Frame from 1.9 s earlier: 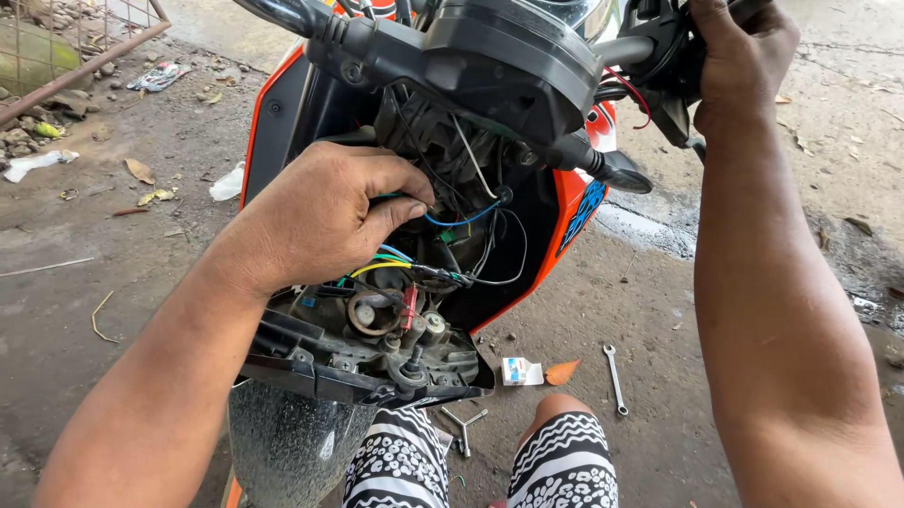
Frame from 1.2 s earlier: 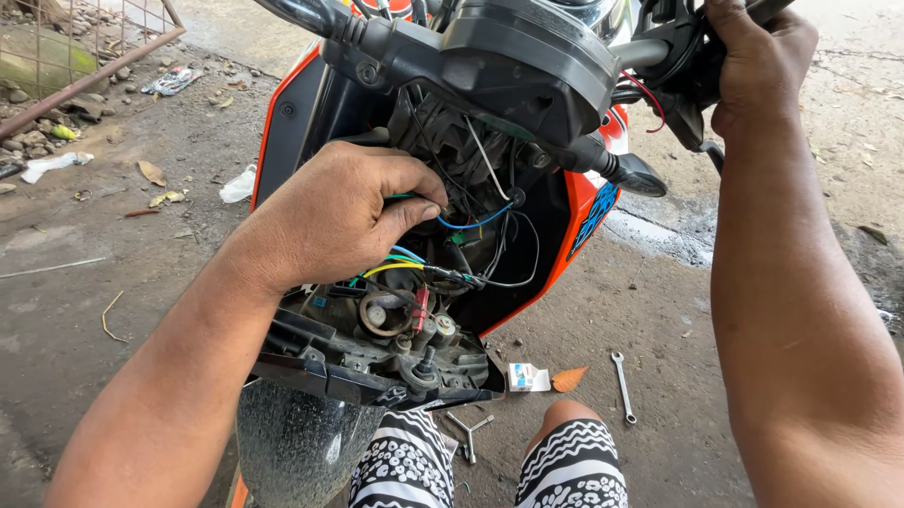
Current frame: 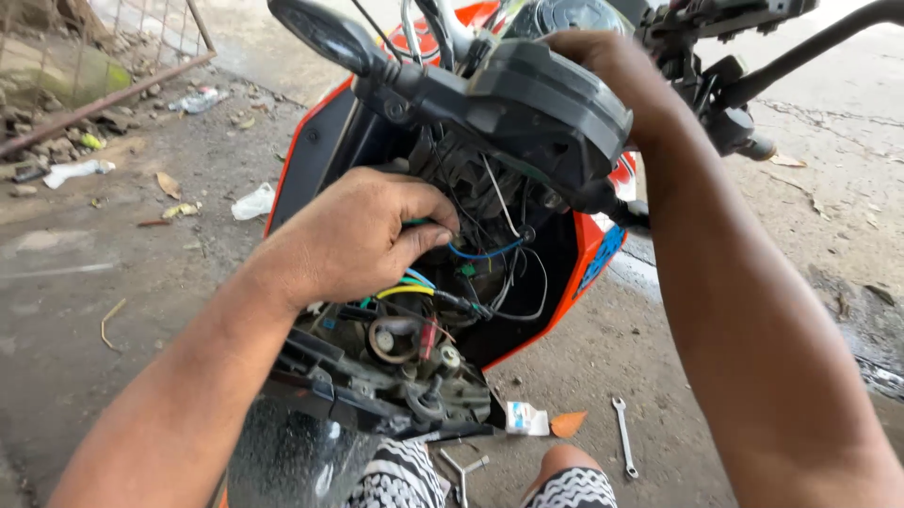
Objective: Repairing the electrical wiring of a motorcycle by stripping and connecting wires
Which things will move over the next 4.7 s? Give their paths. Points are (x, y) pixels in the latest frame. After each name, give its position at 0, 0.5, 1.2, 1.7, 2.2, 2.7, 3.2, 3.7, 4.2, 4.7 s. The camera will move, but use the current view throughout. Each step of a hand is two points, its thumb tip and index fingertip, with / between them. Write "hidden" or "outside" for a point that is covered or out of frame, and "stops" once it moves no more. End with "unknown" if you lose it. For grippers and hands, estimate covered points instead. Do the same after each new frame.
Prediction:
small test bulb with blue lead: (527, 236) (527, 239) (526, 237) (529, 238) (526, 244) (528, 243) (524, 251) (469, 230) (470, 228) (476, 222)
green connector wire: (417, 223) (418, 226) (410, 215) (411, 217) (404, 214) (406, 218) (410, 234) (423, 249) (420, 244) (417, 239)
left hand: (446, 237)/(450, 237) (443, 238)/(448, 240) (441, 227)/(449, 225) (439, 229)/(448, 226) (434, 227)/(444, 222) (436, 230)/(446, 227) (446, 238)/(452, 237) (451, 266)/(454, 268) (449, 259)/(452, 263) (453, 255)/(459, 259)
right hand: (541, 73)/(530, 73) (541, 91)/(529, 96) (543, 80)/(533, 68) (527, 98)/(512, 79) (522, 96)/(510, 88) (639, 72)/(636, 79) (519, 267)/(532, 250) (478, 264)/(486, 225) (723, 55)/(720, 87) (718, 44)/(732, 82)

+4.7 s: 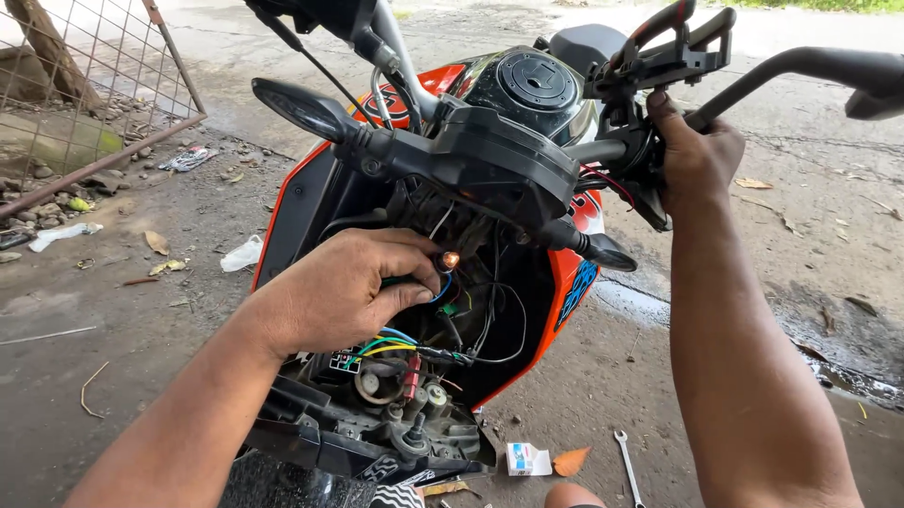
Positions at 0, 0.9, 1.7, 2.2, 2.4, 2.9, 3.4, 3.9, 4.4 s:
left hand: (430, 293)/(436, 297) (429, 294)/(435, 296) (429, 295)/(433, 298) (433, 296)/(434, 295) (430, 297)/(434, 298) (429, 297)/(434, 297) (430, 303)/(436, 298) (425, 308)/(438, 294) (422, 379)/(438, 304)
right hand: (654, 92)/(671, 122) (654, 93)/(671, 122) (655, 95)/(672, 125) (656, 95)/(673, 121) (655, 94)/(669, 127) (658, 107)/(670, 124) (425, 322)/(457, 306) (455, 315)/(461, 301) (474, 312)/(471, 301)

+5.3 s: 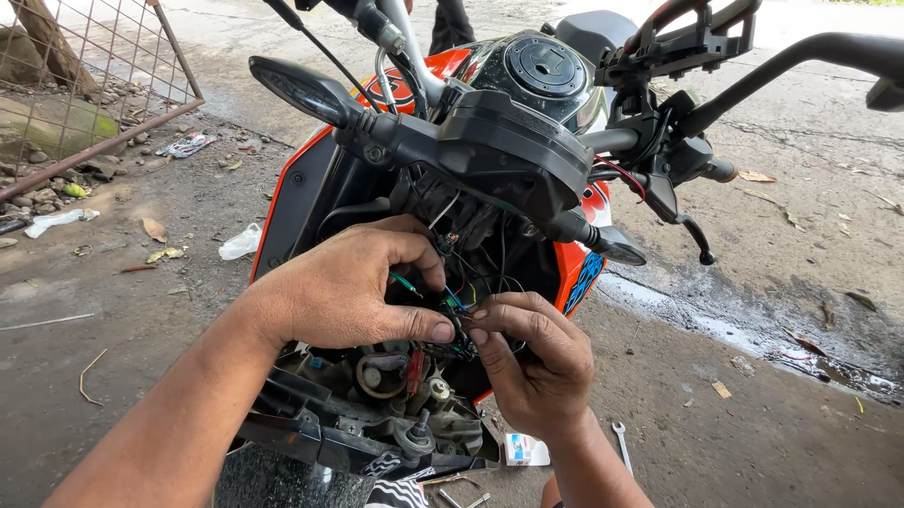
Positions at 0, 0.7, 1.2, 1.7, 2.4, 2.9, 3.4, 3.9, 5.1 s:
left hand: (446, 338)/(438, 296) (444, 311)/(463, 299) (456, 319)/(464, 301) (463, 320)/(467, 305) (457, 315)/(457, 312) stops
right hand: (480, 327)/(480, 325) (469, 315)/(471, 314) (473, 318)/(474, 313) (472, 319)/(479, 310) (704, 157)/(724, 151) (677, 87)/(695, 101) (675, 87)/(684, 108) (675, 88)/(687, 108) (698, 208)/(709, 203)

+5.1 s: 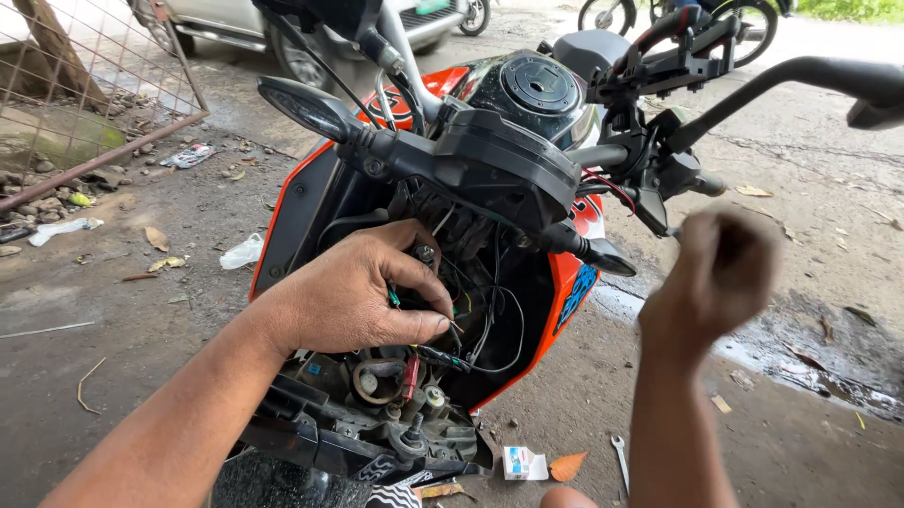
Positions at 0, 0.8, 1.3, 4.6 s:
small test bulb with blue lead: (422, 255) (458, 277) (555, 298) hidden
green connector wire: (393, 298) (390, 298) (377, 282) (402, 277)
left hand: (446, 326)/(451, 323) (431, 331)/(446, 319) (429, 345)/(431, 305) (413, 296)/(423, 291)
right hand: (681, 224)/(692, 220) (472, 325)/(471, 262) (526, 308)/(522, 296) unknown

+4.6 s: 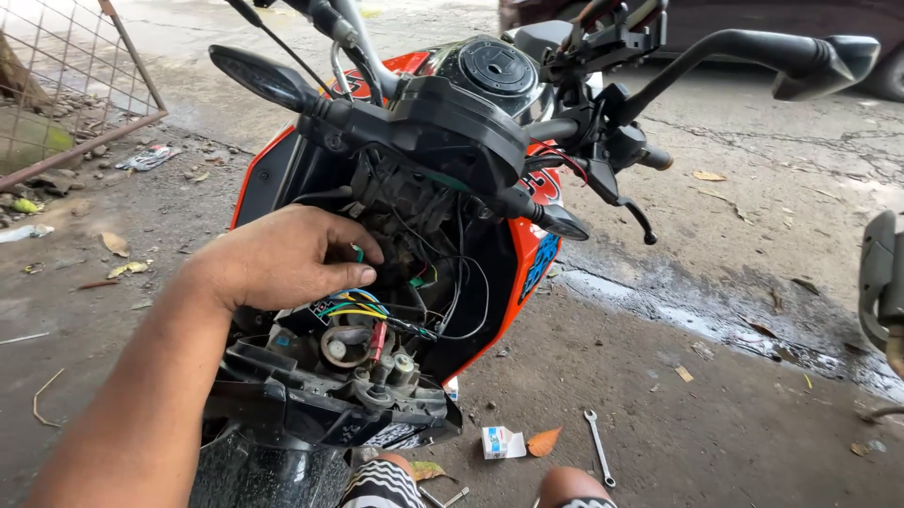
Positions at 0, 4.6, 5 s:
green connector wire: (357, 255) (324, 267) (324, 267)
left hand: (369, 273)/(380, 270) (455, 370)/(460, 371) (497, 389)/(503, 386)

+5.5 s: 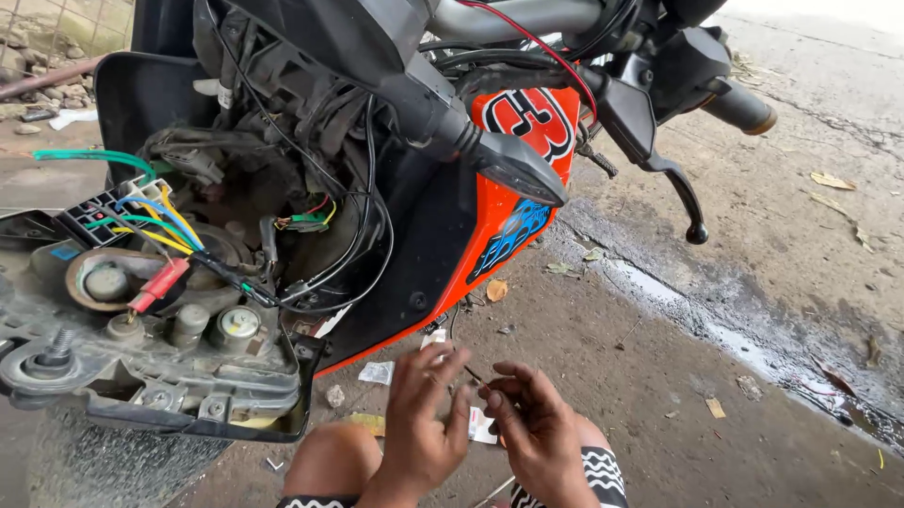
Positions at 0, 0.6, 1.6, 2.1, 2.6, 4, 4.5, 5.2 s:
long red wire: (544, 45) (544, 45) (544, 45) (544, 45) (544, 45) hidden hidden (542, 438)
thin black wire: (466, 367) (465, 358) (460, 354) (452, 350) (452, 346) (437, 353) (436, 358) (424, 370)
left hand: (465, 386)/(467, 351) (496, 401)/(500, 389) (484, 404)/(486, 399) (472, 410)/(477, 400) (471, 410)/(476, 402) (467, 401)/(471, 394) (481, 409)/(476, 381) (508, 429)/(517, 418)
right hand: (492, 399)/(495, 370) (508, 410)/(505, 411) (515, 383)/(512, 381) (489, 397)/(491, 401) (489, 400)/(488, 405) unknown

